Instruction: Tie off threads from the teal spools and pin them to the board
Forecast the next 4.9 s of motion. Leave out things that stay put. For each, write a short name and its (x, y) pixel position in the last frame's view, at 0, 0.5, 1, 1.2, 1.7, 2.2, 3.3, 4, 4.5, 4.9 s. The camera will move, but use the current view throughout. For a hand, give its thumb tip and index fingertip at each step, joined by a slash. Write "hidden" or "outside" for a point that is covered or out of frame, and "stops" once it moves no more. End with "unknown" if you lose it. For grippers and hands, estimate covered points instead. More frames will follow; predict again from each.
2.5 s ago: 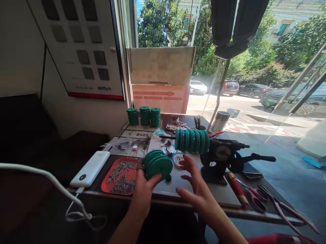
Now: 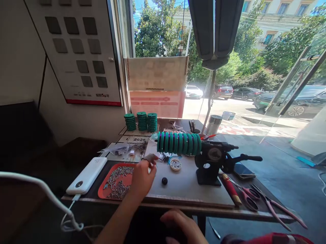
small black knob: (165, 181) (144, 145) (153, 141) (154, 139) (155, 141) (155, 141) (155, 140) hidden hidden hidden
left hand: (155, 166)/(159, 159) (151, 148)/(152, 147) (158, 140)/(157, 139) (157, 139)/(156, 137) (148, 125)/(152, 122) (152, 126)/(156, 130) (156, 135)/(154, 147) stops

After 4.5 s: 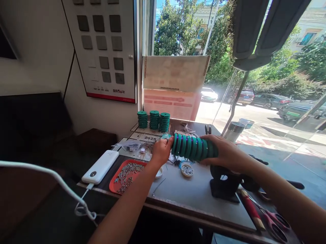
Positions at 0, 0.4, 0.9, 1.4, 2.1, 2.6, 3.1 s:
right hand: (202, 157)/(198, 138) (202, 155)/(199, 140) (201, 157)/(199, 141) (201, 158)/(201, 143) (198, 156)/(196, 142) (201, 141)/(198, 137) (199, 157)/(198, 141)

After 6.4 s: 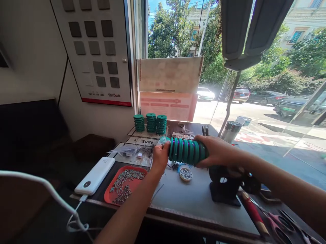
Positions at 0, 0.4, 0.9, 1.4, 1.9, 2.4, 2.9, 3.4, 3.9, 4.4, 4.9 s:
long stack of teal spools: (196, 153) (202, 155) stops
left hand: (168, 141)/(167, 153) (163, 143)/(165, 140) (168, 159)/(171, 156) (173, 168)/(174, 158) (169, 162)/(169, 164) (166, 161)/(165, 156) (169, 155)/(168, 155) (173, 154)/(171, 158) (168, 158)/(166, 168) (178, 160)/(173, 163) (176, 164)/(171, 164)
right hand: (197, 164)/(193, 147) (197, 143)/(195, 142) (213, 139)/(208, 135) (214, 158)/(209, 144) (207, 146)/(198, 142) (205, 142)/(197, 143) (204, 141)/(197, 145) (207, 143)/(198, 143) (207, 152)/(200, 142) (208, 157)/(201, 144) (216, 156)/(206, 143)

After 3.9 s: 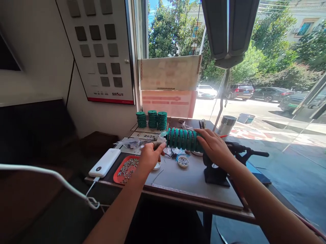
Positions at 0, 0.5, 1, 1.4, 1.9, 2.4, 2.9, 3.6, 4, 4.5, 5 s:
left hand: (165, 143)/(164, 151) (172, 142)/(168, 145) (172, 147)/(168, 148) (171, 142)/(168, 143) (171, 142)/(168, 144) (170, 143)/(168, 144) (170, 145)/(168, 147) stops
right hand: (198, 138)/(193, 131) (198, 142)/(193, 131) (205, 140)/(197, 131) (219, 133)/(214, 129) (209, 150)/(208, 146) (211, 147)/(210, 150) (224, 138)/(224, 142) (195, 151)/(194, 154) (203, 152)/(203, 153) (185, 157)/(184, 153) (196, 141)/(194, 148)

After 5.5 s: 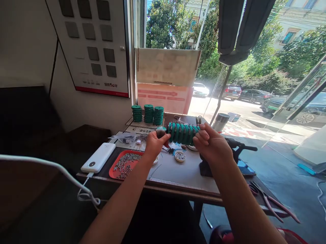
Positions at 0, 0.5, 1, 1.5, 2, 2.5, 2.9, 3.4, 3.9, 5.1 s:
left hand: (172, 135)/(168, 140) (172, 127)/(168, 130) (172, 123)/(169, 126) (172, 122)/(170, 126) (172, 124)/(168, 128) (170, 133)/(167, 137) (170, 132)/(166, 138) (169, 133)/(166, 137) (168, 137)/(165, 140) (169, 136)/(166, 139)
right hand: (202, 118)/(204, 128) (208, 132)/(203, 140) (202, 134)/(200, 136) (196, 133)/(194, 134) (185, 122)/(185, 125) (194, 108)/(193, 113) (177, 143)/(173, 138) (179, 120)/(177, 126) (173, 111)/(169, 109) (209, 147)/(206, 122)

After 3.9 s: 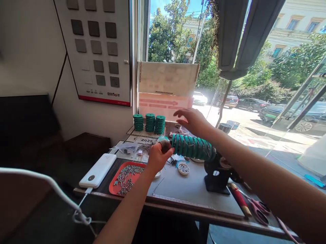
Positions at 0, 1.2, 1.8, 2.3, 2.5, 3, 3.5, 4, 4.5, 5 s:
long stack of teal spools: (200, 148) (200, 146) (199, 144) (201, 146) (200, 146) (201, 145) (201, 145) (195, 144) (199, 146) (197, 145)
right hand: (178, 121)/(174, 120) (217, 160)/(212, 133) (194, 153)/(195, 135) (201, 122)/(205, 126) (196, 116)/(200, 119) (210, 159)/(205, 159) (210, 117)/(203, 118) (187, 152)/(196, 142) (185, 118)/(192, 125) (194, 153)/(190, 135)

